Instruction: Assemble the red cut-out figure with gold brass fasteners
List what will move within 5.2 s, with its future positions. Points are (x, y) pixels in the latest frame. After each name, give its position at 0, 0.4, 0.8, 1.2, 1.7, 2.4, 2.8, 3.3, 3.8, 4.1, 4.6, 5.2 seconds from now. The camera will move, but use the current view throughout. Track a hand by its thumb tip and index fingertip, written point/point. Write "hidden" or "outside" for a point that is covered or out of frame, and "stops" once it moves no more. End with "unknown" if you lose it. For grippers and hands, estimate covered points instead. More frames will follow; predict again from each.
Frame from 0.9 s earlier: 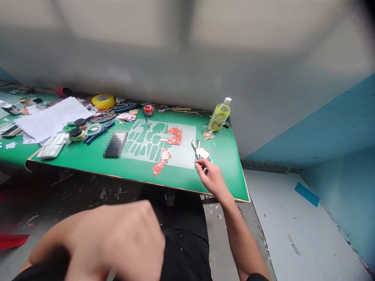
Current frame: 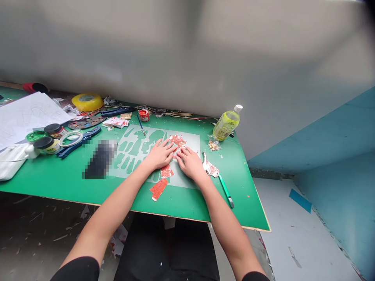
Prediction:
red jointed cut-out figure: (176, 144) (178, 146) (179, 144) (176, 156) (182, 155) (177, 140) (176, 145) (176, 157) (178, 154) (179, 164) (174, 161) (172, 143)
left hand: (173, 153)/(178, 147) (181, 160)/(186, 154) (170, 151)/(178, 148) (171, 156)/(180, 149) (180, 160)/(182, 153) (187, 138)/(180, 134) (168, 130)/(171, 135) (180, 145)/(177, 146) (181, 146)/(180, 150) (189, 156)/(186, 157) unknown
right hand: (178, 157)/(177, 154) (189, 155)/(188, 157) (183, 157)/(180, 152) (174, 161)/(175, 165) (191, 146)/(188, 154) (202, 141)/(196, 140) (194, 142)/(184, 144) (190, 144)/(188, 148) (196, 142)/(188, 142) (193, 143)/(186, 144) (189, 146)/(189, 147) (185, 148)/(187, 147)

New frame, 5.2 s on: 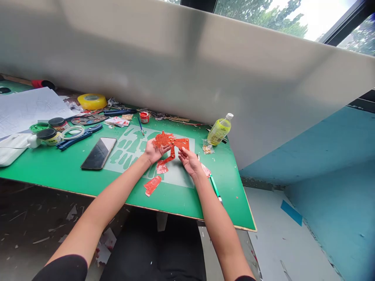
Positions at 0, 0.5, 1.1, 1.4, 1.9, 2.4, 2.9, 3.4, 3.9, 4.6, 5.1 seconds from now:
red jointed cut-out figure: (169, 143) (176, 141) (168, 142) (168, 142) (170, 145) (168, 141) (165, 143) (166, 145) (167, 145) (163, 141) (160, 139)
metal pliers: (199, 163) (199, 163) (199, 163) (199, 163) (199, 163) (199, 163) (199, 163) (199, 163) (190, 169) (182, 145) (192, 147)
left hand: (162, 139)/(169, 137) (175, 149)/(174, 140) (173, 146)/(175, 150) (177, 146)/(177, 148) (178, 149)/(177, 148) (175, 144)/(176, 145) (176, 145)/(173, 146) (177, 147)/(174, 149) (177, 147)/(173, 149) (173, 143)/(170, 145) (170, 140)/(168, 143)
right hand: (181, 148)/(183, 148) (180, 147)/(180, 147) (176, 149)/(175, 150) (176, 148)/(177, 154) (191, 142)/(187, 144) (179, 147)/(179, 151) (177, 149)/(175, 153) (203, 159)/(192, 157) (194, 165)/(195, 164) (177, 150)/(181, 151) (183, 147)/(183, 150)

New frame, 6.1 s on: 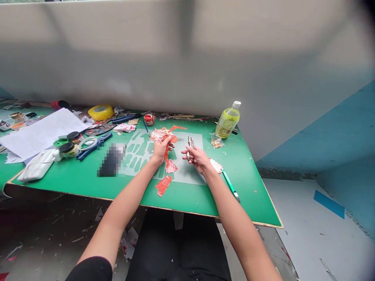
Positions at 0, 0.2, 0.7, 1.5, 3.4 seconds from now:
metal pliers: (190, 145) (195, 144) (184, 151) stops
left hand: (173, 136)/(171, 140) (172, 136)/(171, 139) (175, 136)/(173, 144) (177, 139)/(175, 146) (179, 140)/(176, 147)
right hand: (184, 145)/(187, 149) (186, 144)/(189, 147) (187, 144)/(182, 159) (188, 144)/(183, 160) (189, 149)/(187, 160)

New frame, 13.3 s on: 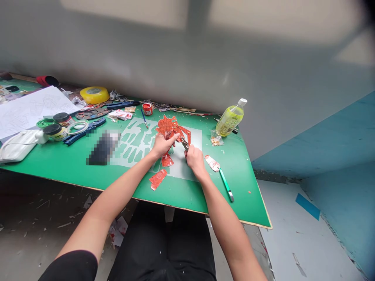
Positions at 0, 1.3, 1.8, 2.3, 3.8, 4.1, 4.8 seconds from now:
red jointed cut-out figure: hidden (160, 126) (160, 126) (172, 130) (171, 127) stops
metal pliers: (185, 145) (164, 152) (166, 154) (187, 141) (189, 138) (198, 135) (195, 137)
small red cut-out piece: (167, 161) (168, 164) (169, 166) (177, 149) (178, 141) stops
right hand: (187, 151)/(189, 151) (166, 168)/(169, 158) (168, 169)/(172, 159) (176, 151)/(182, 152) (180, 143)/(184, 146) (187, 136)/(189, 142) unknown

